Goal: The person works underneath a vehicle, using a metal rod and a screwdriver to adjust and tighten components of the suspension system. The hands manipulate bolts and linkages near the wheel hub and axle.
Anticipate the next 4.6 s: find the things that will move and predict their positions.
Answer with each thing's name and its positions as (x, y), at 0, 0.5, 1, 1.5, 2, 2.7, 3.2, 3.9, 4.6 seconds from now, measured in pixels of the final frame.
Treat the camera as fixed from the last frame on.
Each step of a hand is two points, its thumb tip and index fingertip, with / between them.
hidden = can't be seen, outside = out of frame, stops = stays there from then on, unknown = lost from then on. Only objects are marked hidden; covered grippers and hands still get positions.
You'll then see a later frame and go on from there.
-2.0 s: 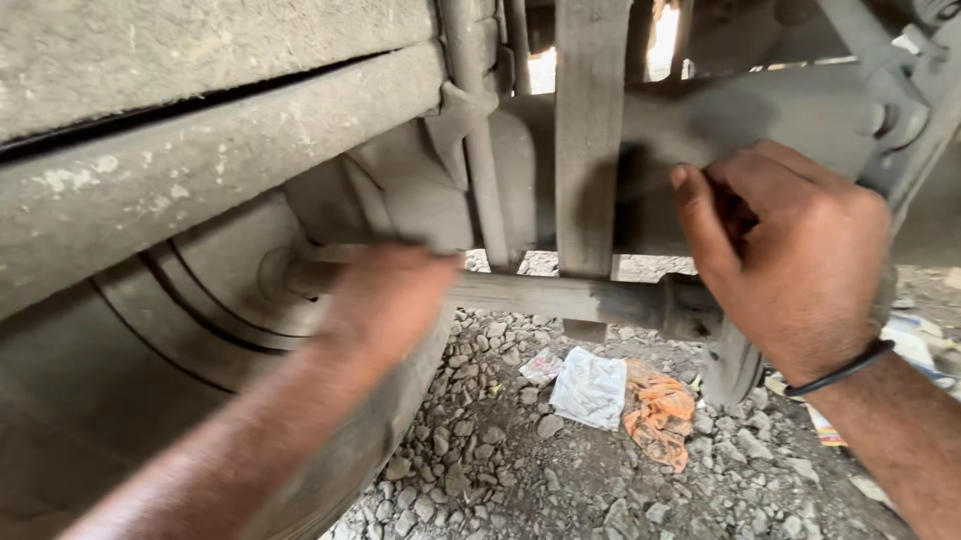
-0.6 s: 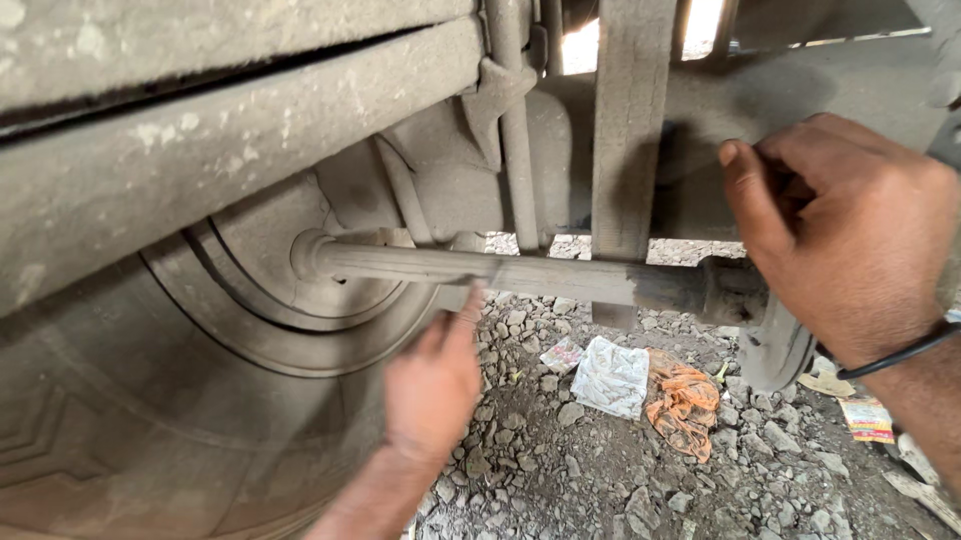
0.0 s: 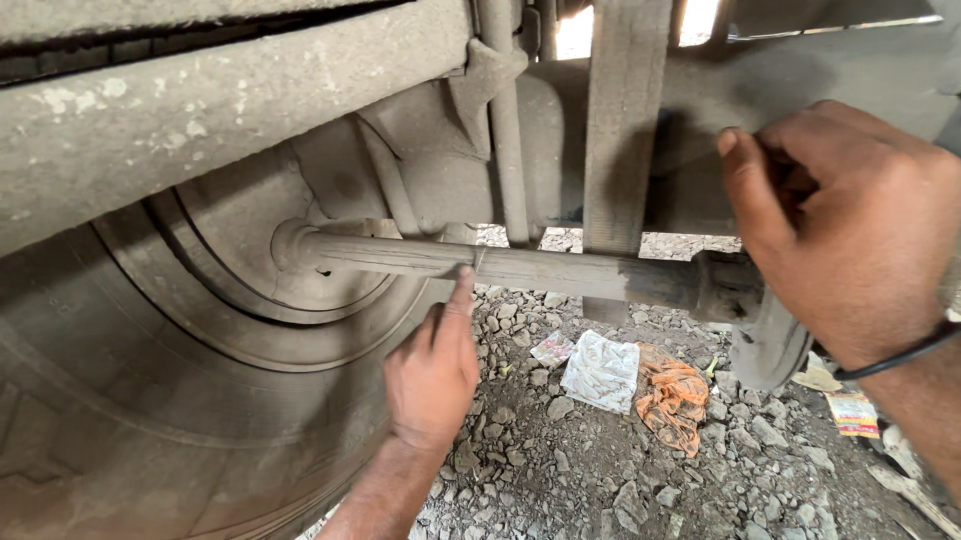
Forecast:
thin flat metal blade tool: (476, 264) (418, 250) (357, 236) hidden hidden hidden (629, 220) (938, 299) (919, 289)
left hand: (451, 313)/(452, 266) (438, 317)/(426, 298) (357, 259)/(354, 240) (369, 282)/(364, 291) (358, 278)/(348, 294) (304, 277)/(299, 293) (615, 276)/(606, 289) (701, 213)/(651, 237) (922, 116)/(857, 144)
right hand: (737, 130)/(764, 157) (739, 127)/(766, 154) (737, 131)/(768, 159) (738, 131)/(762, 165) (735, 134)/(760, 164) (714, 152)/(746, 179) (644, 470)/(620, 420) outside (949, 326)/(915, 264)

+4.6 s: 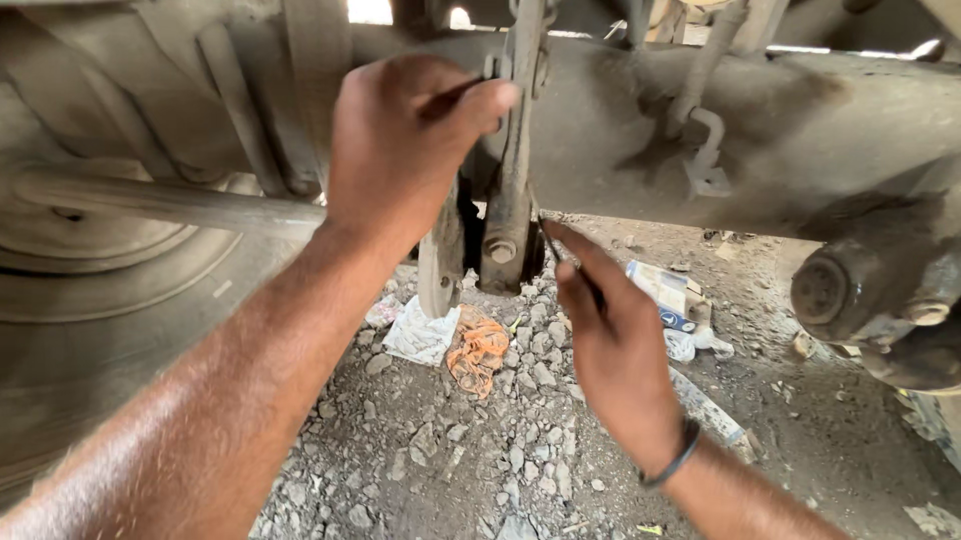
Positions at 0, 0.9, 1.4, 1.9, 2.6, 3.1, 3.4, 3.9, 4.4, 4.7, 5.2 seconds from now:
thin flat metal blade tool: (551, 243) (534, 286) (555, 269) (539, 266) (526, 310) (519, 333) (535, 334) (565, 240) (551, 333) (550, 263) (576, 303)
left hand: (509, 96)/(485, 119) (515, 74)/(484, 94) (531, 74)/(489, 95) (532, 70)/(492, 86) (519, 68)/(485, 88) (527, 69)/(484, 86) (521, 71)/(482, 83) (527, 69)/(462, 108) (523, 68)/(483, 104) (523, 78)/(492, 96) (527, 55)/(489, 88)
right hand: (562, 271)/(555, 223) (541, 308)/(538, 250) (549, 294)/(536, 251) (540, 272)/(522, 233) (535, 363)/(527, 307) (528, 363)/(533, 310) (545, 362)/(530, 339) (589, 263)/(580, 269) (546, 330)/(570, 349) (585, 295)/(597, 287) (567, 330)/(571, 310)

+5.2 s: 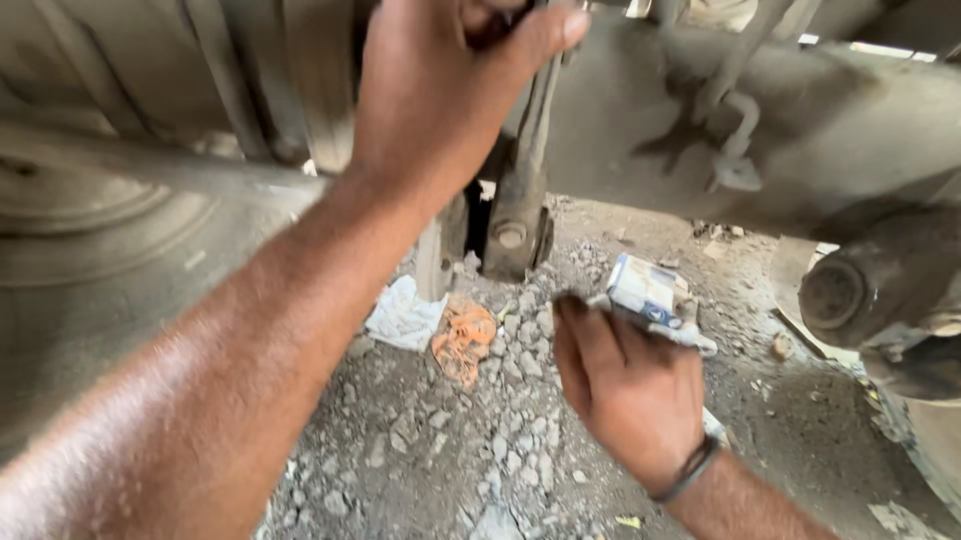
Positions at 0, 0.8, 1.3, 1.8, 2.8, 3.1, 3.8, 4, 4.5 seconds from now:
thin flat metal blade tool: (578, 300) (553, 322) (521, 266) (504, 305) (547, 298) (545, 284) (540, 246) (557, 220) hidden
left hand: (563, 28)/(517, 62) (545, 46)/(514, 59) (549, 46)/(531, 49) (524, 45)/(505, 78) (509, 57)/(516, 64) (515, 52)/(488, 104) (499, 46)/(471, 93) (495, 52)/(477, 93) (503, 47)/(469, 99)
right hand: (568, 327)/(571, 306) (541, 331)/(545, 331) (539, 278)/(545, 265) (538, 318)/(534, 315) (577, 307)/(573, 299) (587, 271)/(587, 256) (587, 272)/(579, 255) (593, 247)/(587, 245) (590, 244)/(592, 242)

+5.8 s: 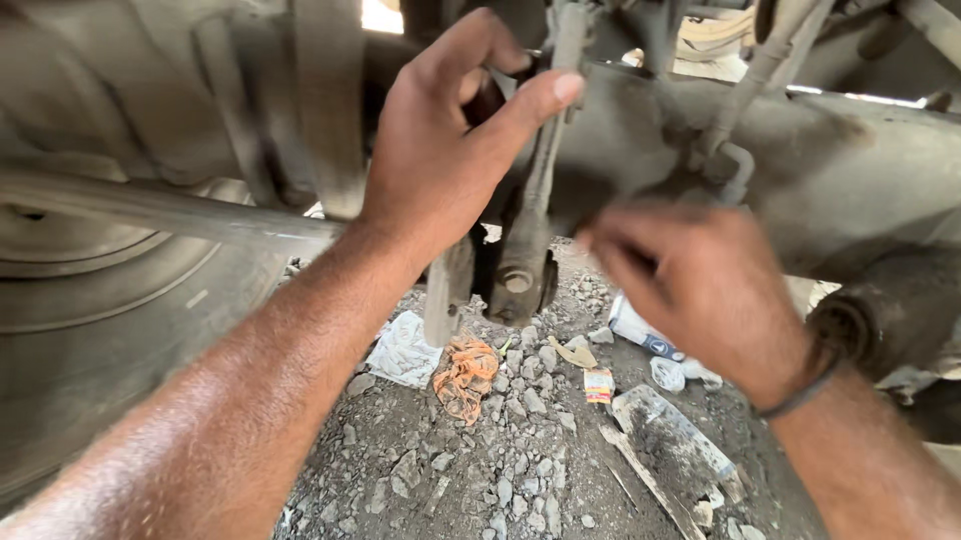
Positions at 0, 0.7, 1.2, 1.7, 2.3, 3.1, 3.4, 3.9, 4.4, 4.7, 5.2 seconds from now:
thin flat metal blade tool: hidden (573, 198) (565, 272) (544, 297) (563, 308) (570, 244) (588, 262) (550, 302) (557, 299) (569, 310) (560, 325)
left hand: (571, 89)/(516, 91) (552, 76)/(528, 89) (555, 61)/(536, 55) (538, 64)/(524, 73) (540, 47)/(533, 71) (542, 58)/(537, 75) (550, 62)/(538, 67) (533, 64)/(513, 72) unknown
right hand: (580, 229)/(576, 217) (588, 248)/(591, 239) (592, 291)/(601, 284) (581, 310)/(595, 296) (591, 317)/(600, 305) (603, 265)/(610, 260) (604, 287)/(603, 275) (579, 323)/(589, 308) (570, 312)/(570, 330) (570, 312)/(566, 336) (565, 311)/(584, 341)

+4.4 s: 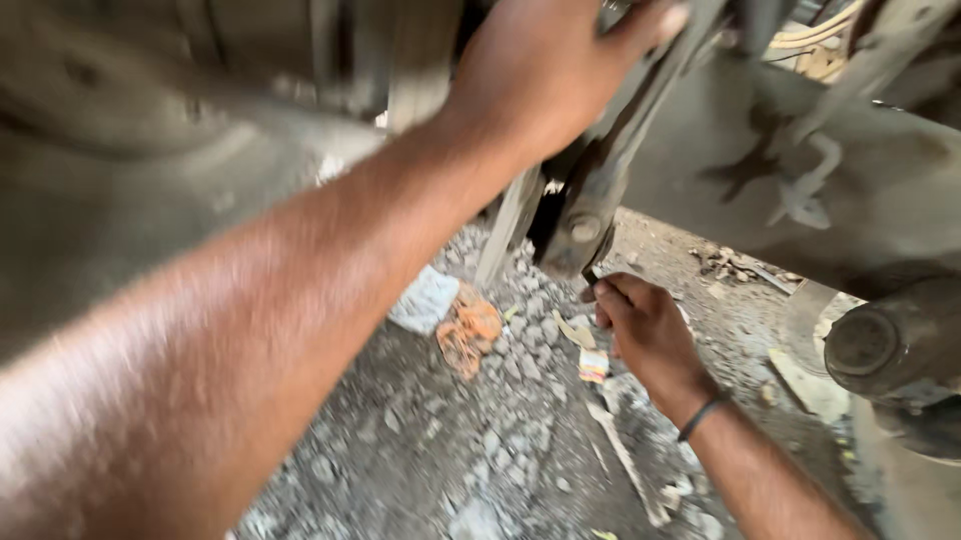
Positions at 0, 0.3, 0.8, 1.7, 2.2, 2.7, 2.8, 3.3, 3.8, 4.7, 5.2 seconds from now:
thin flat metal blade tool: (590, 278) (600, 290) (591, 302) (598, 293) (601, 288) (621, 242) (618, 222) hidden hidden hidden hidden
right hand: (600, 292)/(595, 310) (600, 293)/(592, 314) (598, 290)/(613, 321) (602, 296)/(612, 325) (624, 321)/(603, 326) (635, 270)/(633, 244) (634, 257)/(628, 232) (632, 227)/(625, 222) (620, 221)/(617, 213) (587, 210)/(599, 195) (631, 235)/(636, 221)

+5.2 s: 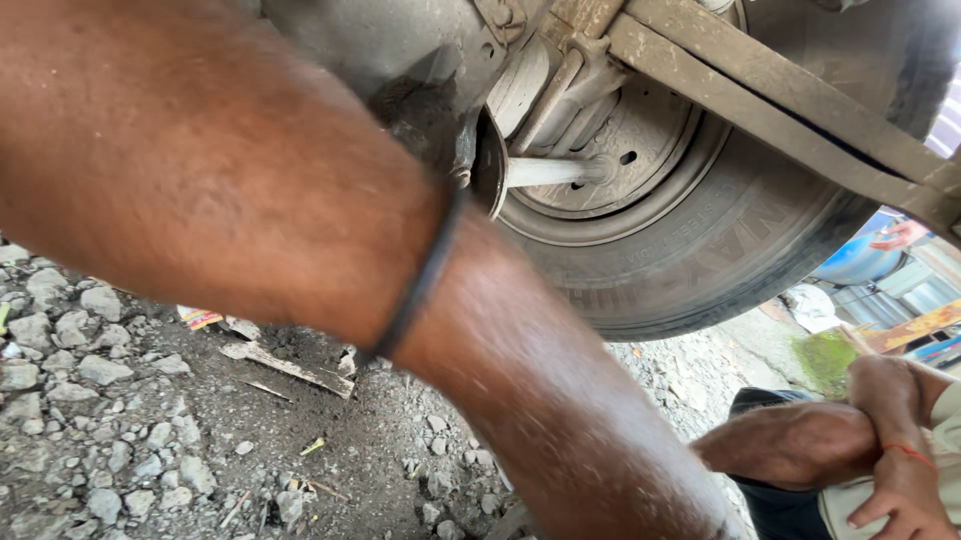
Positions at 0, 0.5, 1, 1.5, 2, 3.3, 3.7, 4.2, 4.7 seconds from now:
thin flat metal blade tool: hidden (86, 225) (50, 203) (36, 198) hidden (83, 217) (95, 218) (73, 213) (47, 208)
right hand: outside/(3, 174) (188, 229)/(195, 234) (138, 249)/(115, 237) (120, 210)/(94, 217) (21, 184)/(39, 212) (181, 203)/(168, 208) (155, 249)/(106, 232) (114, 288)/(57, 264) (103, 281)/(58, 216)

